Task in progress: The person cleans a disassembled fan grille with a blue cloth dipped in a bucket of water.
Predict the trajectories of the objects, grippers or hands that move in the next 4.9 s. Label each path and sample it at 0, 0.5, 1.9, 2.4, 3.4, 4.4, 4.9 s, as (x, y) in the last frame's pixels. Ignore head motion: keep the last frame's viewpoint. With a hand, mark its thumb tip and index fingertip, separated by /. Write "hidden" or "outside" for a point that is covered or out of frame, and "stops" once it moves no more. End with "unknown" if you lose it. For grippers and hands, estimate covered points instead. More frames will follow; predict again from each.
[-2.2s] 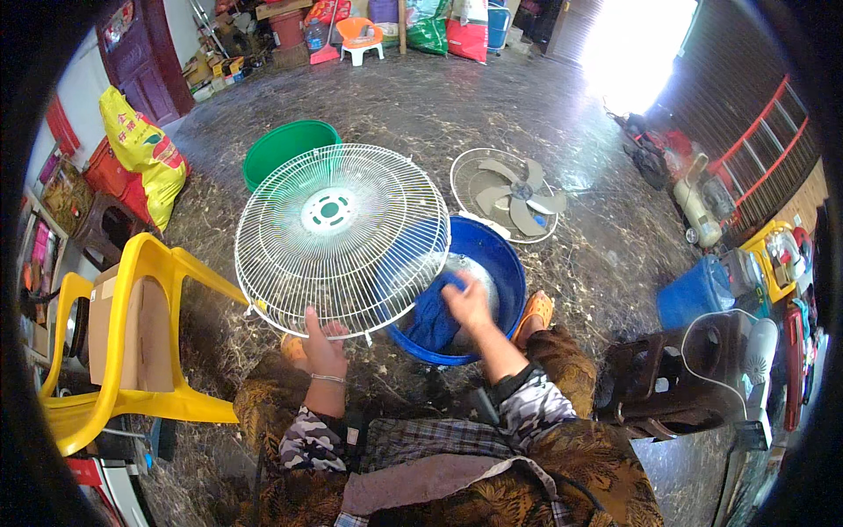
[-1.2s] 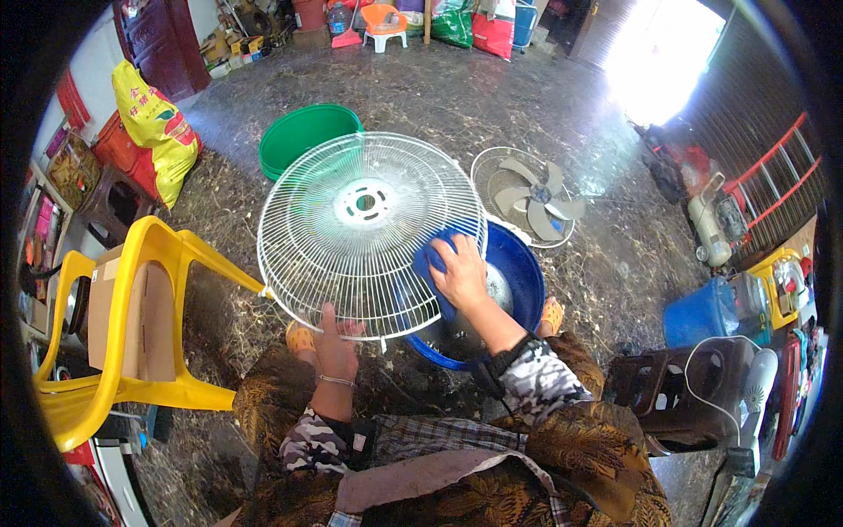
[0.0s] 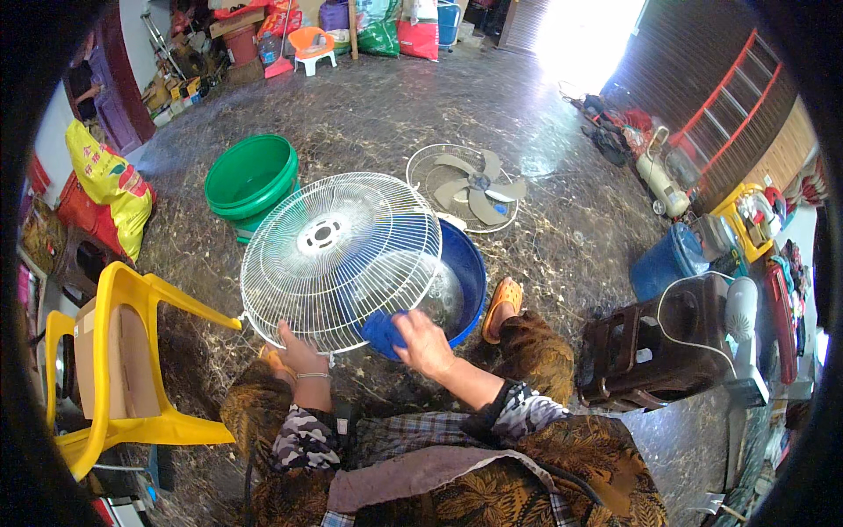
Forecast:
white wire fan grille: (337, 258) (338, 264) (321, 254) (327, 256) (339, 232) (313, 236) (325, 238)
blue cloth: (383, 332) (467, 236) (438, 245) (431, 295) (429, 290) (427, 273) (414, 269)
left hand: (280, 322)/(280, 337) (254, 317)/(258, 320) (237, 322)/(242, 322) (245, 321)/(245, 324) (241, 265)/(247, 270) (297, 311)/(308, 306) (291, 318)/(303, 313)
right hand: (399, 345)/(398, 317) (477, 214)/(485, 209) (440, 235)/(434, 230) (432, 302)/(440, 289) (440, 255)/(431, 257) (435, 228)/(445, 225) (412, 282)/(424, 257)

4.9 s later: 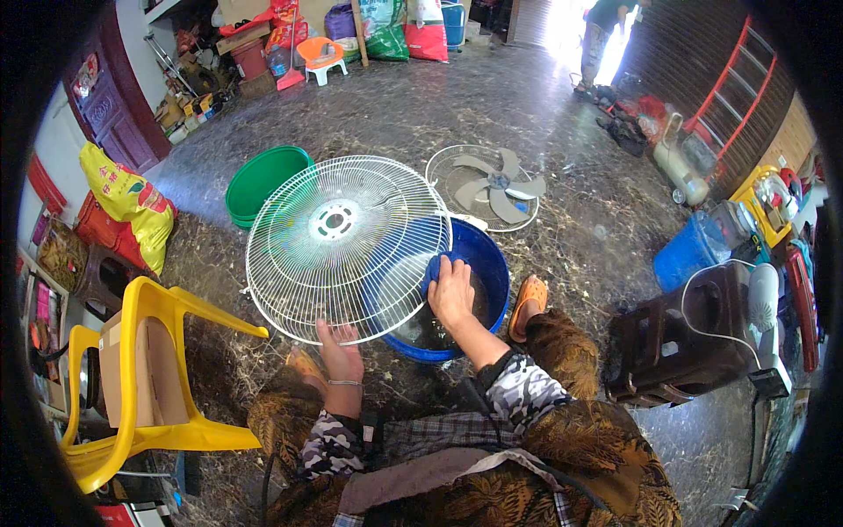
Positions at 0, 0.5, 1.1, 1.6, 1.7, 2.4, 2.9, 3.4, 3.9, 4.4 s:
blue cloth: (436, 271) (442, 281) (402, 324) (440, 295) (440, 309) (393, 277) (460, 311) (412, 254) (478, 277) (462, 292)
left hand: (316, 324)/(328, 320) (321, 323)/(328, 316) (331, 317)/(343, 322) (322, 320)/(330, 317) stops
right hand: (434, 285)/(445, 259) (449, 282)/(457, 271) (421, 340)/(413, 323) (444, 315)/(443, 304) (455, 302)/(455, 292) (395, 259)/(388, 234) (475, 302)/(460, 289) (423, 272)/(412, 245) (498, 250)/(496, 230) (466, 297)/(464, 282)

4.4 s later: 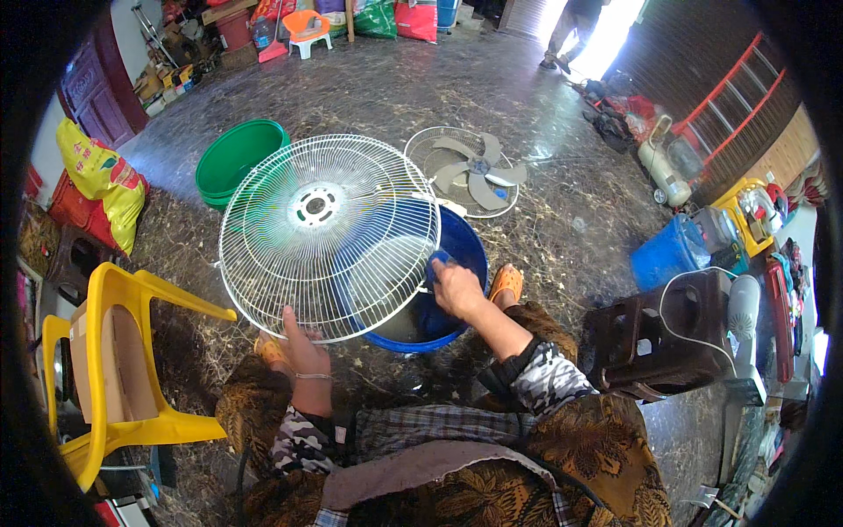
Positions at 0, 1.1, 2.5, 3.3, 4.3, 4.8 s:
white wire fan grille: (327, 233) (332, 227) (309, 236) (309, 241) (299, 254) (317, 265)
blue cloth: (436, 279) (413, 326) (413, 281) (394, 323) (406, 233) (441, 271)
left hand: (285, 309)/(294, 312) (292, 310)/(295, 310) (251, 309)/(262, 316) (249, 310)/(264, 324) (220, 318)/(213, 329) (221, 314)/(216, 322)
right hand: (440, 285)/(439, 269) (411, 322)/(399, 316) (412, 303)/(406, 284) (404, 309)/(399, 300) (413, 235)/(412, 226) (447, 260)/(441, 253)

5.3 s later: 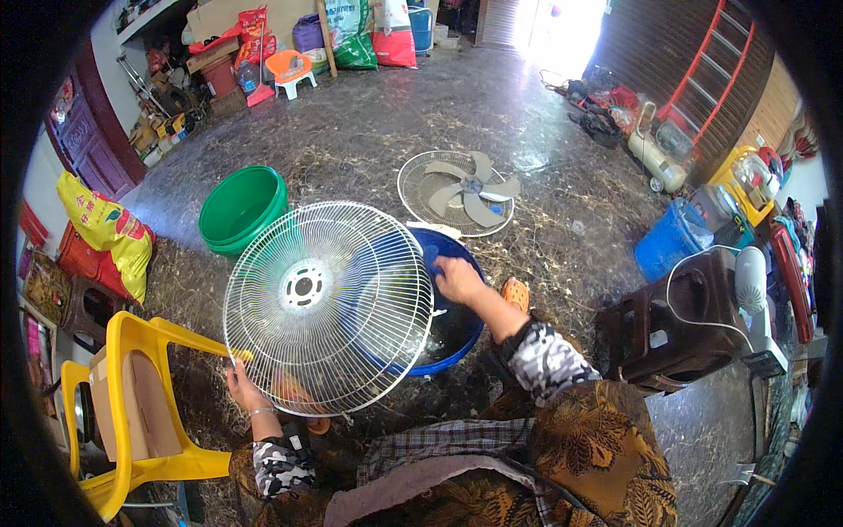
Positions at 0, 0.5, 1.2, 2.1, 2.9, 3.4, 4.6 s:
white wire fan grille: (324, 304) (327, 279) (248, 213) (270, 211) (335, 185) (343, 197) (378, 180)
blue cloth: (429, 263) (444, 292) (323, 347) (444, 300) (430, 346) (421, 208) (373, 238)
left hand: (237, 357)/(237, 360) (241, 350)/(241, 349) (224, 364)/(191, 284) (241, 339)/(214, 314) (287, 308)/(271, 285) (311, 313)/(285, 284) (310, 305)/(294, 280)
right hand: (440, 279)/(435, 269) (434, 275)/(426, 269) (343, 380)/(338, 371) (443, 278)/(441, 265) (449, 343)/(432, 340) (422, 208)/(427, 171) (389, 272)/(368, 247)

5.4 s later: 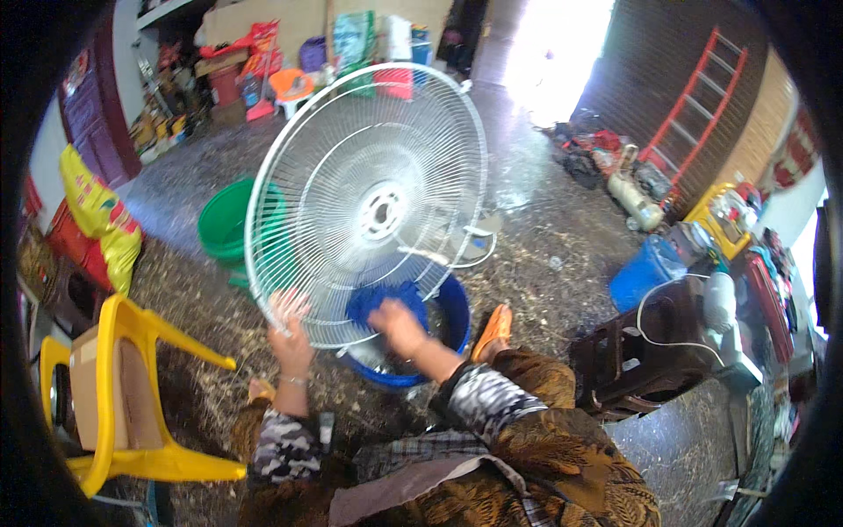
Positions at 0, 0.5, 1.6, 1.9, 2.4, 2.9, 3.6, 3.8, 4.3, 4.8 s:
white wire fan grille: (369, 206) (356, 213) (348, 217) (357, 219) (358, 219) (351, 225) (335, 241) (336, 225) (359, 207) (333, 217)
blue cloth: (382, 304) (420, 281) (383, 254) (389, 313) (411, 255) (408, 315) (396, 320) (385, 319) (426, 299) (375, 285)
left hand: (289, 320)/(274, 296) (272, 314)/(255, 291) (259, 307)/(247, 285) (261, 305)/(252, 284) (264, 299)/(256, 278) (259, 295)/(244, 269) (333, 349)/(307, 338) (305, 330)/(296, 318) (274, 301)/(269, 288) (274, 302)/(266, 285)
right hand: (381, 324)/(369, 317) (423, 301)/(416, 283) (392, 291)/(374, 260) (401, 338)/(389, 331) (427, 276)/(416, 242) (418, 330)/(408, 313) (408, 330)/(396, 313) (400, 329)/(384, 311) (441, 300)/(430, 277) (393, 290)/(380, 279)

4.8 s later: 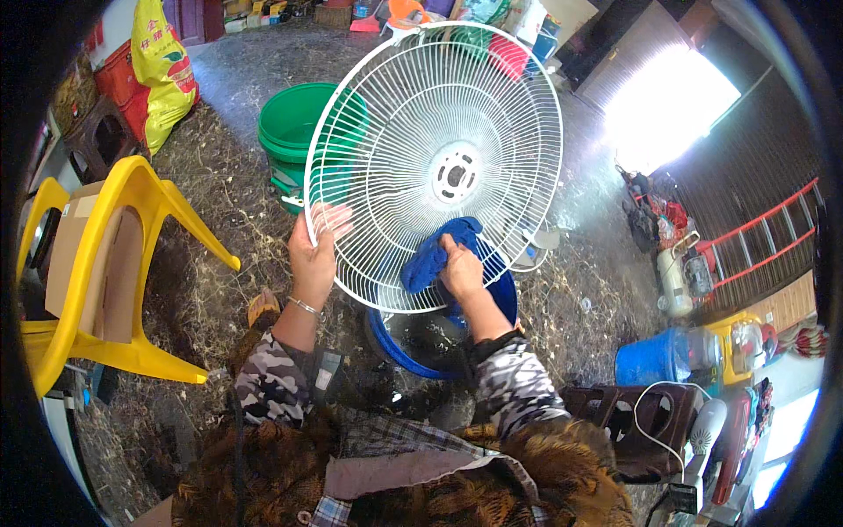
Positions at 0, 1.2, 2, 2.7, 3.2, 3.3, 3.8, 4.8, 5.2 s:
white wire fan grille: (437, 167) (461, 181) (448, 168) (481, 183) (437, 187) (442, 189) (455, 162) (409, 210) (405, 206)
blue cloth: (435, 253) (412, 302) (483, 254) (460, 298) (430, 301) (445, 317) (523, 310) (458, 276) (456, 270)
left hand: (327, 227)/(326, 204) (337, 220)/(341, 205) (333, 217)/(337, 201) (339, 214)/(345, 200) (330, 228)/(333, 214) (333, 227)/(335, 213) (327, 165)/(329, 136) (284, 174)/(285, 145) (370, 334)/(341, 295)
right hand: (450, 267)/(443, 249) (426, 324)/(411, 307) (488, 259)/(509, 232) (480, 300)/(482, 276) (449, 317)/(431, 299) (464, 327)/(448, 311) (545, 315)/(540, 293) (462, 284)/(468, 268) (458, 283)/(466, 267)

